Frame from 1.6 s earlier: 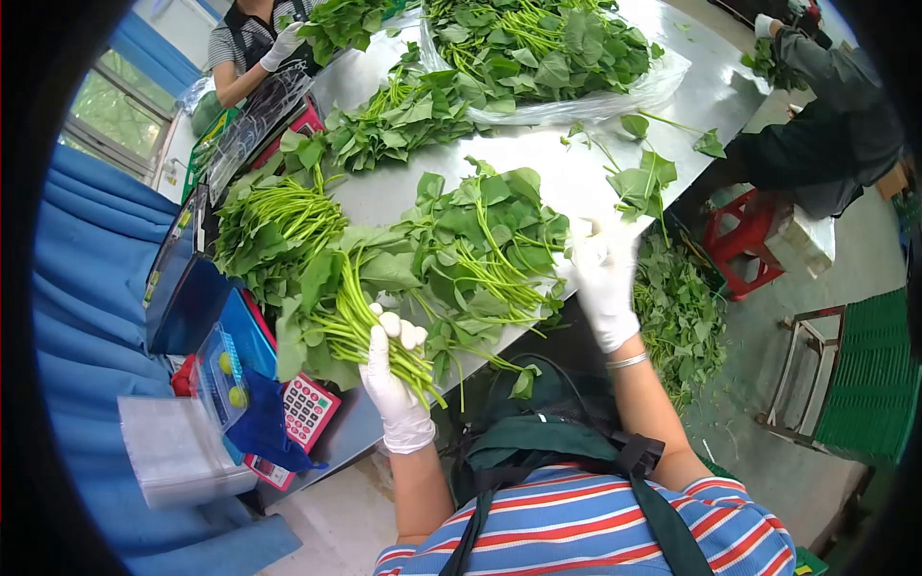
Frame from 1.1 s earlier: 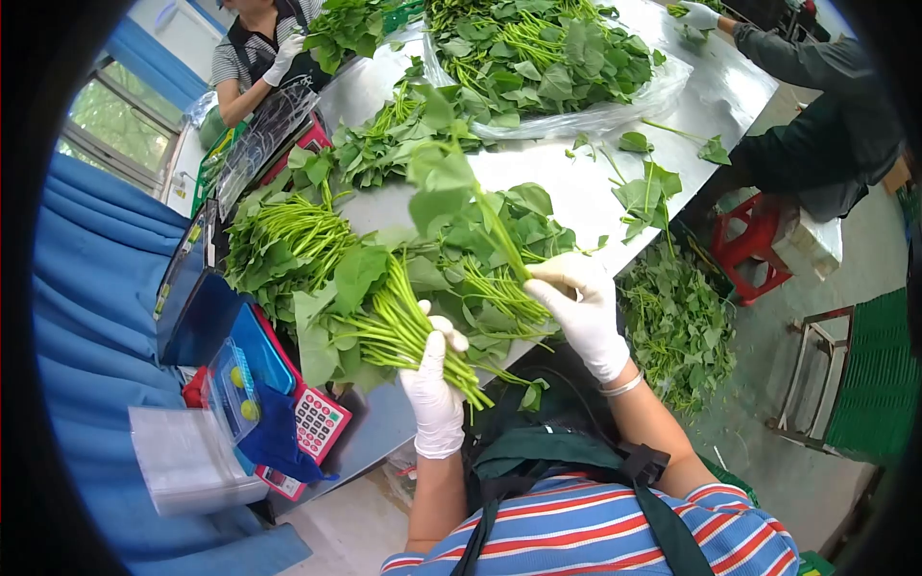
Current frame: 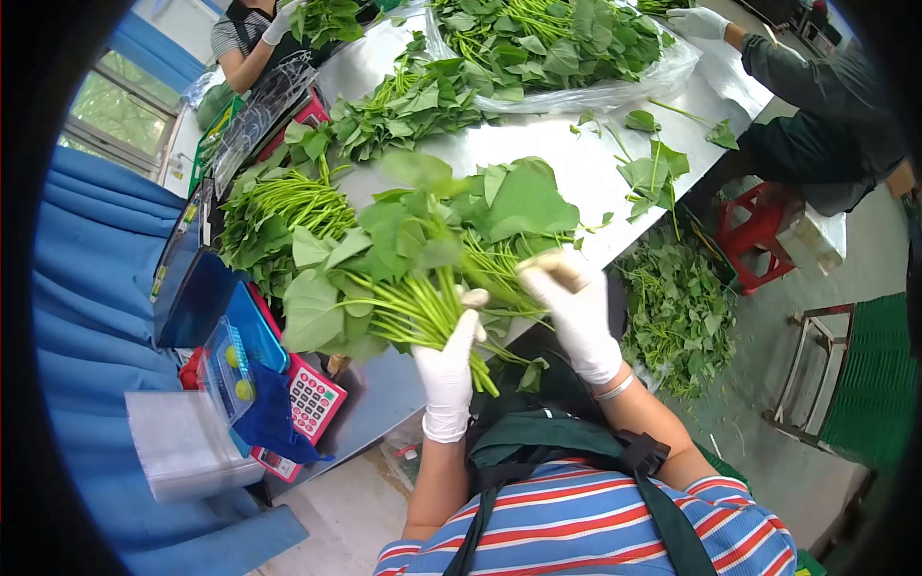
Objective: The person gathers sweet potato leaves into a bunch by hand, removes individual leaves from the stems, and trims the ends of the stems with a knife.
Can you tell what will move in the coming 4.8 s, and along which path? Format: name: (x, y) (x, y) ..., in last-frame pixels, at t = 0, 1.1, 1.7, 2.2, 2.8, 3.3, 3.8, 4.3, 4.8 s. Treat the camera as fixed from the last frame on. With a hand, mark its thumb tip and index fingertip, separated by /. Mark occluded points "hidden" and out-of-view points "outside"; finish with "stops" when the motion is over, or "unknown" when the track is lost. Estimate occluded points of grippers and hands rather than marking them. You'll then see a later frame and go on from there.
bunch of sweet potato leaves: (392, 300) (345, 315) (344, 314) (349, 312) (377, 287) (379, 290) (328, 319) (351, 313) (382, 301)
loose pile of sweet potato leaves: (504, 238) (488, 204) (497, 222) (491, 228) stops
left hand: (468, 314)/(456, 293) (394, 322)/(382, 302) (392, 323)/(381, 302) (395, 315)/(384, 293) (430, 310)/(418, 283) (446, 320)/(428, 288) (376, 326)/(363, 304) (397, 326)/(382, 303) (443, 325)/(423, 296)
right hand: (530, 278)/(527, 269) (562, 221)/(555, 203) (491, 276)/(506, 257) (506, 214)/(497, 205) (471, 299)/(472, 272) (446, 323)/(444, 297) (664, 242)/(696, 234) (492, 303)/(503, 290) (470, 324)/(470, 307)

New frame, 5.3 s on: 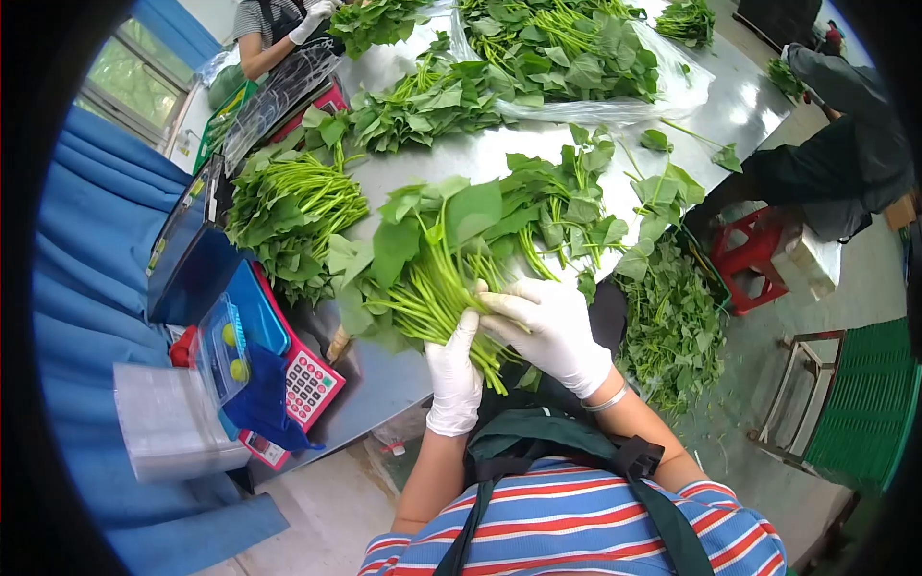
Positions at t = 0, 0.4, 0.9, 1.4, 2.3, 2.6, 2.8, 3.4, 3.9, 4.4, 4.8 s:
bunch of sweet potato leaves: (425, 285) (429, 290) (427, 292) (439, 286) (410, 289) (429, 288) (408, 289) (423, 288) (431, 298) (363, 311) (359, 312)
left hand: (472, 311)/(459, 286) (486, 317)/(477, 297) (477, 319)/(466, 301) (494, 322)/(483, 297) (458, 302)/(451, 284) (485, 313)/(473, 300) (472, 308)/(466, 303) (465, 319)/(470, 302) (467, 325)/(475, 305) (397, 309)/(405, 307) (398, 311)/(408, 313)
right hand: (491, 321)/(489, 301) (490, 317)/(497, 291) (493, 314)/(480, 305) (506, 331)/(507, 314) (528, 289)/(515, 269) (498, 310)/(487, 292) (510, 304)/(501, 307) (505, 325)/(503, 323) (485, 325)/(480, 319) (631, 245)/(607, 230) (485, 294)/(504, 292)

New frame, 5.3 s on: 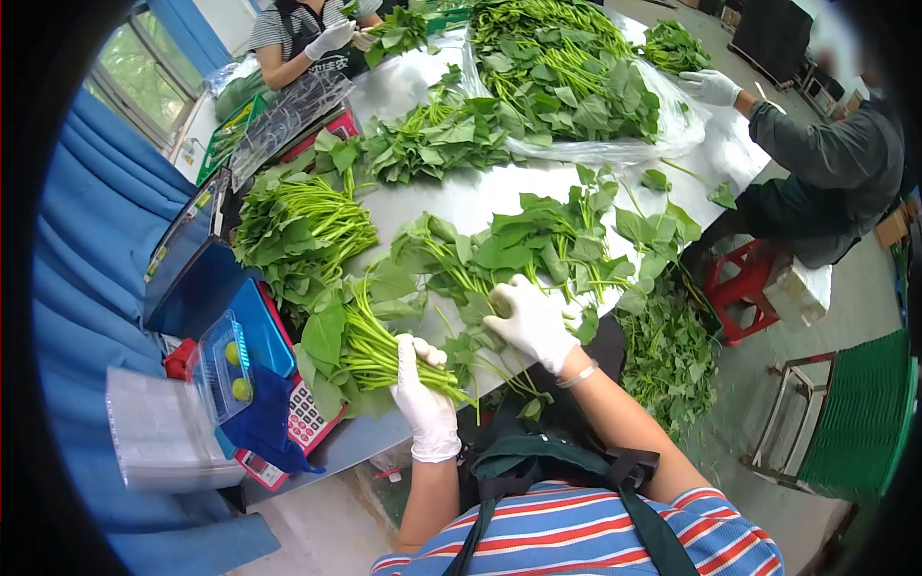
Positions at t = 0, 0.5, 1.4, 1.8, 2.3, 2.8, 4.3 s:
bunch of sweet potato leaves: (363, 340) (379, 327) (414, 312) (355, 319) (410, 309) (401, 320) (392, 328)
left hand: (403, 341)/(409, 341) (433, 323)/(429, 323) (480, 334)/(464, 332) (409, 314)/(399, 325) (493, 335)/(474, 334) (481, 336)/(466, 327) (423, 343)/(433, 352)
right hand: (490, 318)/(497, 300) (515, 322)/(518, 310) (549, 304)/(528, 318) (559, 334)/(563, 377) (529, 363)/(527, 334) (543, 337)/(531, 327) (550, 335)/(545, 337)

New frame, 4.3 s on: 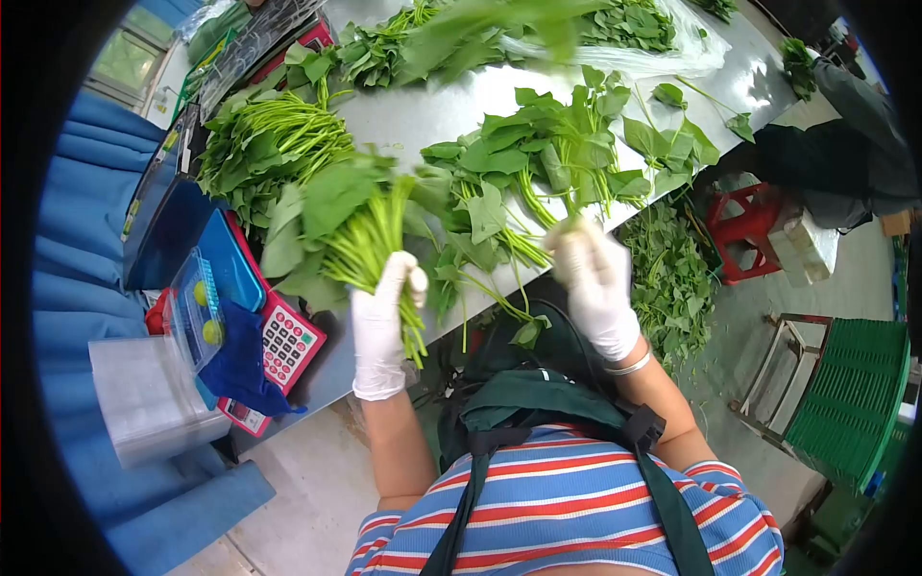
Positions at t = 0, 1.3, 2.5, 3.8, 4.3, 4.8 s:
bunch of sweet potato leaves: (360, 242) (325, 228) (346, 231) (299, 215) (362, 206) (380, 202)
left hand: (397, 258)/(410, 268) (380, 246)/(382, 241) (424, 242)/(398, 243) (372, 278)/(348, 258) (463, 296)/(429, 266) (481, 297)/(448, 267)
right hand: (554, 248)/(546, 250) (543, 219)/(548, 198) (609, 204)/(583, 196) (535, 186)/(526, 190) (494, 206)/(507, 196) (490, 216)/(501, 194)

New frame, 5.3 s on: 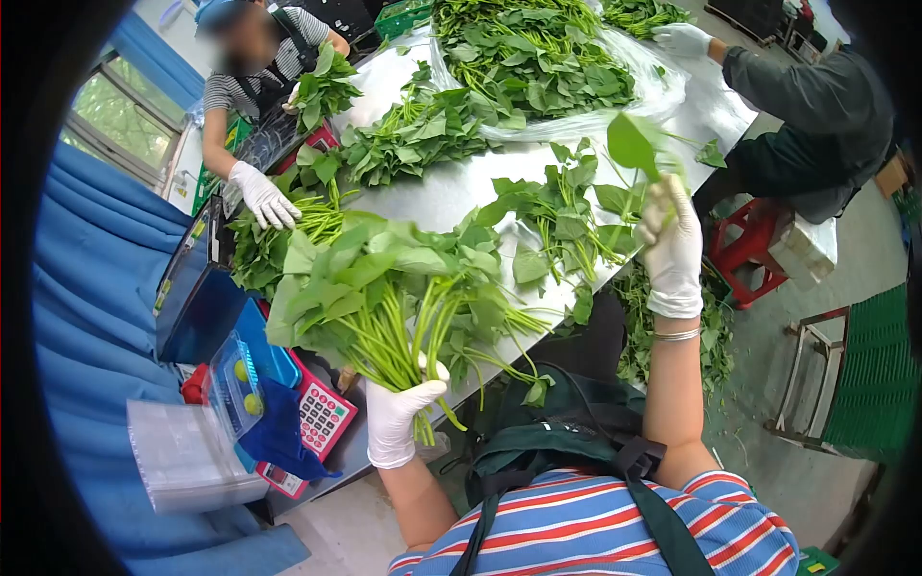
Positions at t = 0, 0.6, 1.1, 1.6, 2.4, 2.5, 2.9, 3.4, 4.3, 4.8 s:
bunch of sweet potato leaves: (383, 305) (393, 306) (412, 309) (421, 304) (418, 308) (416, 305) (425, 304) (394, 326) (424, 315) (302, 362)
left hand: (451, 384)/(423, 360) (469, 343)/(434, 316) (486, 347)/(453, 314) (492, 349)/(459, 313) (489, 351)/(455, 325) (484, 352)/(454, 329) (490, 359)/(472, 339) (441, 335)/(447, 323) (502, 354)/(486, 332) (342, 368)/(340, 353)
right hand: (665, 183)/(654, 177) (529, 323)/(506, 291) (492, 334)/(489, 308) (490, 329)/(485, 329) (497, 332)/(498, 325) (513, 321)/(514, 312) (496, 330)/(495, 312) (491, 339)/(496, 330) (481, 322)/(499, 324) (492, 308)/(502, 306)

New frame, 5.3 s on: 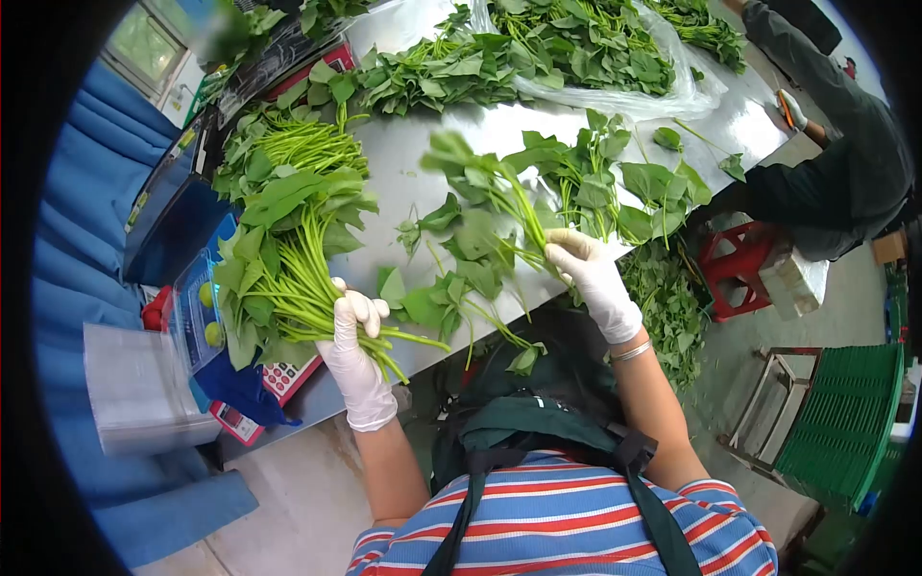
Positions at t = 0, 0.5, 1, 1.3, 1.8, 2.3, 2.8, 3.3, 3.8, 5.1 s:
bunch of sweet potato leaves: (295, 274) (385, 257) (376, 256) (399, 240) (405, 245) (375, 249) (383, 260) (395, 242) (272, 271) (310, 240)
loose pile of sweet potato leaves: (526, 213) (526, 213) (526, 213) (526, 213) (526, 213) (526, 213) (526, 213) (526, 213) (526, 213) (566, 202)
left hand: (340, 299)/(341, 282) (453, 272)/(426, 255) (454, 271)/(427, 254) (468, 272)/(447, 254) (476, 271)/(460, 263) (457, 277)/(430, 262) (462, 283)/(445, 266) (469, 296)/(464, 279) (305, 308)/(319, 296) (338, 293)/(345, 274)
right hand: (546, 256)/(540, 243) (520, 261)/(516, 242) (500, 297)/(504, 282) (512, 294)/(521, 288) (524, 279)/(546, 282) (542, 268)/(556, 237) (521, 294)/(506, 288) (487, 325)/(488, 334) (472, 331)/(471, 324) (577, 158)/(589, 110)

